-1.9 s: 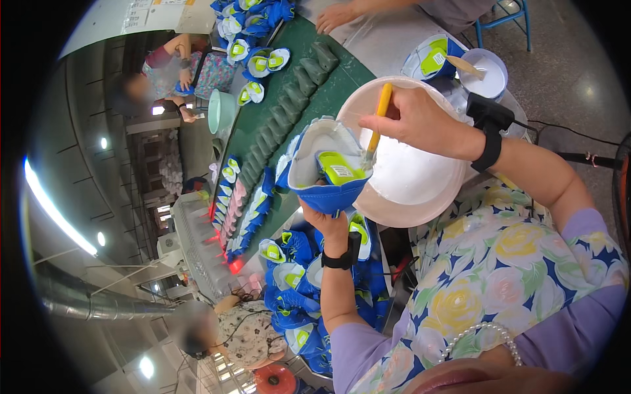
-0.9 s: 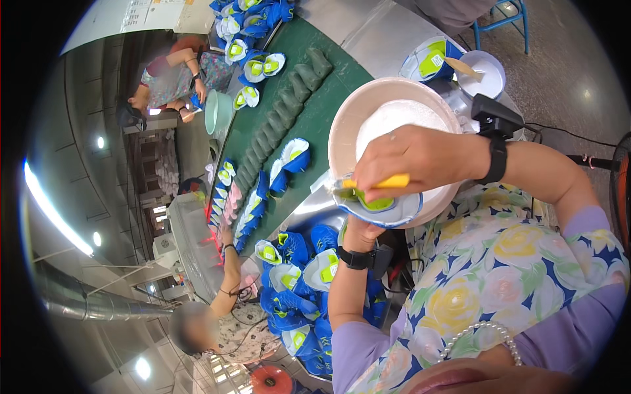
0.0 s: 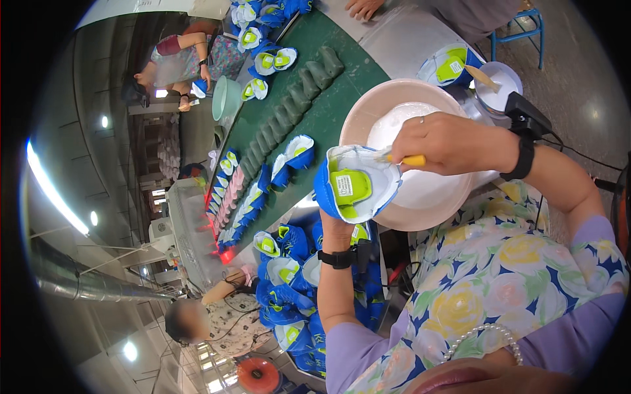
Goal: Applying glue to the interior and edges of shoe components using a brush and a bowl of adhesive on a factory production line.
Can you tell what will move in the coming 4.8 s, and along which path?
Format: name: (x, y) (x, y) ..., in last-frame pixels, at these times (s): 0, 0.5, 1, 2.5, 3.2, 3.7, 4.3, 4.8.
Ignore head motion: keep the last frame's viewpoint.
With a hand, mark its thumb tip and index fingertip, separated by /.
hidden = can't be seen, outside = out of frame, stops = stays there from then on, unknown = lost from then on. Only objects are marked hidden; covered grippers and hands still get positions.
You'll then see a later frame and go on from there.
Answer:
yellow-handled glue brush: (399, 160) (400, 119) (432, 136) (374, 124) (399, 138) (381, 178) (394, 147) (409, 117)
blue shoe upper with green tongue: (356, 184) (311, 150) (312, 134) stops
blue shoe upper with green tongue: (360, 234) (360, 234) (360, 234) (351, 196) (336, 173) (383, 204) (371, 193) (332, 163)
left hand: (327, 183)/(338, 166) (307, 161)/(312, 154) (308, 162)/(308, 154) (323, 190)/(327, 169) (320, 185)/(296, 172) (369, 185)/(392, 184) (339, 178)/(351, 160) (310, 171)/(311, 157)
right hand: (406, 170)/(400, 161) (395, 117)/(407, 113) (428, 126)/(432, 125) (375, 137)/(376, 118) (387, 138)/(403, 132) (387, 206)/(386, 186) (393, 165)/(397, 147) (402, 120)/(411, 108)

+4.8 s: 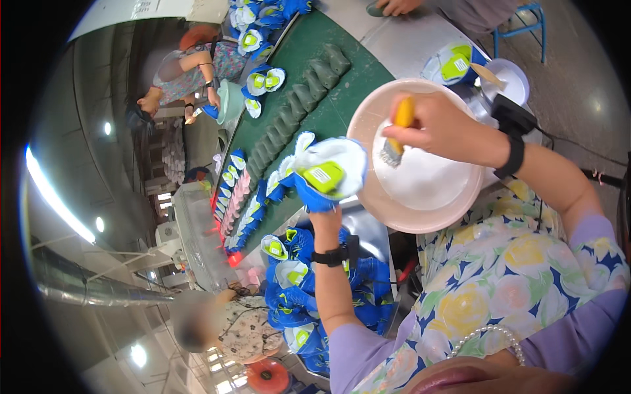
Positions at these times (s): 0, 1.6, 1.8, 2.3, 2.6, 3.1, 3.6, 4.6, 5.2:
yellow-handled glue brush: (398, 131) (419, 162) (403, 122) (407, 132) (408, 136) (409, 162) (400, 140) (419, 134) (455, 146)
blue shoe upper with green tongue: (329, 173) (308, 142) stops
blue shoe upper with green tongue: hidden (294, 203) (349, 178) (346, 167) (341, 166) (382, 199) (382, 193) (309, 161) (305, 146)
left hand: (309, 182)/(310, 167) (290, 215)/(283, 206) (334, 193)/(325, 178) (337, 186)/(320, 173) (331, 181)/(313, 169) (359, 184)/(384, 171) (346, 187)/(370, 169) (305, 172)/(308, 168) (311, 149)/(307, 145)
right hand: (392, 135)/(400, 122) (420, 175)/(419, 167) (409, 128)/(404, 117) (394, 134)/(412, 130) (401, 137)/(408, 129) (405, 172)/(402, 160) (393, 154)/(399, 144) (415, 129)/(421, 122) (456, 122)/(457, 125)

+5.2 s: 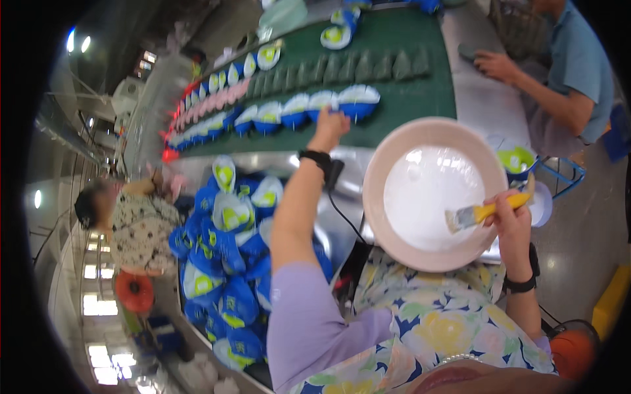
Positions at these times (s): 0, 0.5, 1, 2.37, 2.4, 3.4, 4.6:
yellow-handled glue brush: (485, 211) (460, 220) (476, 223) (438, 204) (443, 197) (461, 154) (462, 147)
blue shoe upper with green tongue: hidden (284, 233) (280, 229) (316, 189) (320, 189) (418, 141) (455, 170)
left hand: (341, 113)/(337, 106) (313, 244)/(302, 224) (314, 224)/(308, 224) (299, 191)/(299, 173) (301, 189)/(304, 172) (371, 154)/(359, 130) (389, 166)/(408, 173)
right hand: (500, 197)/(496, 199) (473, 205)/(469, 207) (487, 209)/(483, 209) (434, 214)/(433, 205) (441, 205)/(440, 196) (459, 145)/(463, 150) (458, 164)/(461, 154)

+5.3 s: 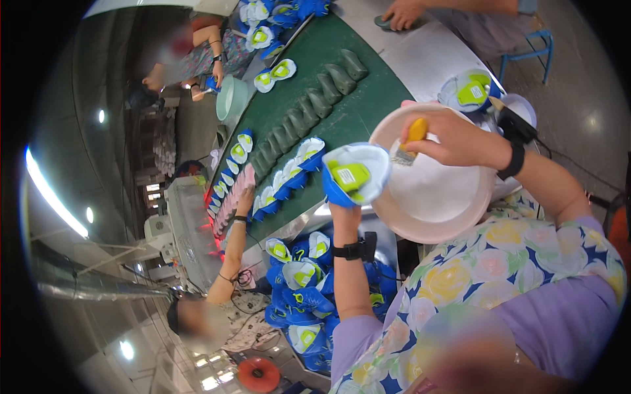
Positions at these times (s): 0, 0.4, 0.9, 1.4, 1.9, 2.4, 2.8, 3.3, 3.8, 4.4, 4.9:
yellow-handled glue brush: (411, 141) (432, 154) (427, 169) (424, 202) (437, 166) (439, 173) (442, 157) (401, 143) (419, 147) (408, 164) (416, 142)
blue shoe upper with green tongue: (355, 174) (336, 138) (318, 152) stops
blue shoe upper with green tongue: (319, 245) (319, 245) (320, 244) (333, 213) (382, 226) (379, 223) (344, 220) (367, 193) (359, 181) (394, 201) (392, 194)
left hand: (336, 176)/(341, 165) (342, 156)/(331, 149) (340, 239)/(331, 242) (323, 232)/(324, 226) (371, 231)/(373, 208) (381, 241)/(388, 217) (344, 229)/(331, 212) (358, 210)/(340, 190) (348, 194)/(332, 180) (379, 193)/(397, 188) (364, 187)/(370, 170)
right hand: (413, 151)/(412, 141) (437, 153)/(434, 148) (429, 164)/(427, 161) (426, 208)/(424, 202) (439, 168)/(439, 163) (441, 174)/(439, 169) (442, 162)/(441, 155) (396, 154)/(399, 140) (415, 150)/(418, 141) (413, 179)/(408, 171) (417, 155)/(414, 143)

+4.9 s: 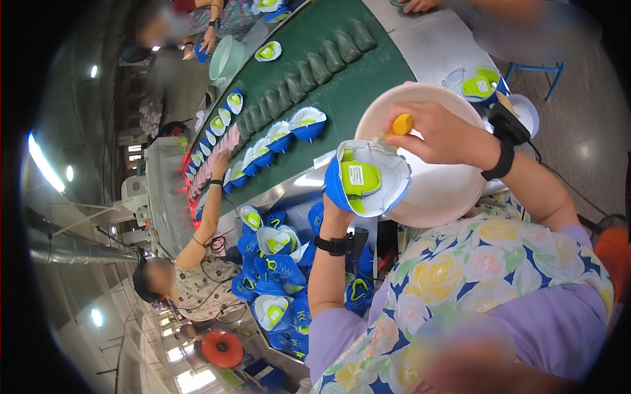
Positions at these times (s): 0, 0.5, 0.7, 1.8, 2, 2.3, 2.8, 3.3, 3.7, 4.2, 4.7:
yellow-handled glue brush: (396, 131) (429, 131) (436, 129) (446, 156) (437, 156) (421, 183) (405, 119) (418, 138) (423, 141) (418, 145) (423, 142)
blue shoe upper with green tongue: (367, 178) (334, 105) (331, 104) (311, 117) stops
blue shoe upper with green tongue: (317, 217) (317, 217) (317, 217) (326, 212) (334, 216) (323, 202) (362, 175) (350, 153) (358, 176) (374, 171) (382, 178)
left hand: (340, 168)/(348, 152) (328, 117)/(325, 111) (327, 116)/(316, 109) (344, 220)/(341, 197) (342, 226)/(346, 205) (320, 208)/(314, 190) (346, 182)/(342, 160) (338, 173)/(318, 155) (337, 164)/(355, 157) (367, 168)/(383, 167) (359, 160)/(362, 141)
right hand: (395, 144)/(393, 132) (432, 127)/(434, 122) (436, 119)/(437, 118) (445, 149)/(446, 146) (436, 157)/(438, 153) (422, 188)/(420, 182) (407, 124)/(409, 114) (411, 133)/(418, 130) (426, 152)/(423, 141) (417, 159)/(417, 151) (428, 151)/(424, 143)

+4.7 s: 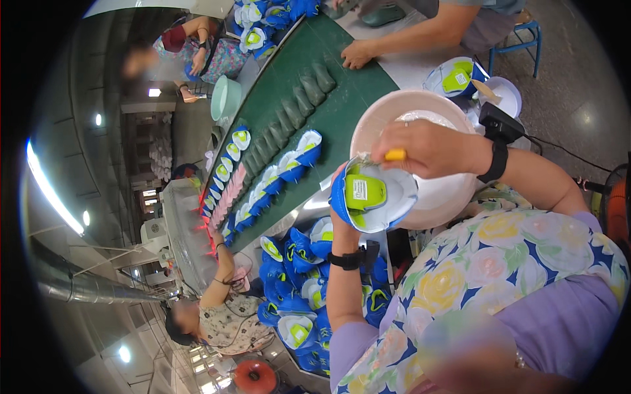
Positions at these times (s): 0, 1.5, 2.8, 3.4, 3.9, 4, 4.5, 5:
yellow-handled glue brush: (385, 156) (438, 141) (457, 146) (422, 158) (413, 178) (418, 176) (401, 112) (416, 120)
blue shoe upper with green tongue: (373, 195) (320, 132) stops
blue shoe upper with green tongue: hidden hidden hidden (346, 228) (339, 227) (338, 227) (364, 174) (363, 149)
left hand: (346, 183)/(348, 165) (295, 125)/(291, 115) (243, 253)/(227, 239) (349, 224)/(344, 213) (353, 232)/(354, 223) (348, 230)/(348, 222) (350, 184)/(348, 171) (343, 168)/(334, 155)
right hand: (392, 163)/(386, 156) (431, 145)/(432, 138) (455, 139)/(455, 133) (421, 161)/(422, 155) (413, 180)/(412, 174) (420, 183)/(418, 176) (403, 117)/(402, 108) (407, 117)/(416, 113)

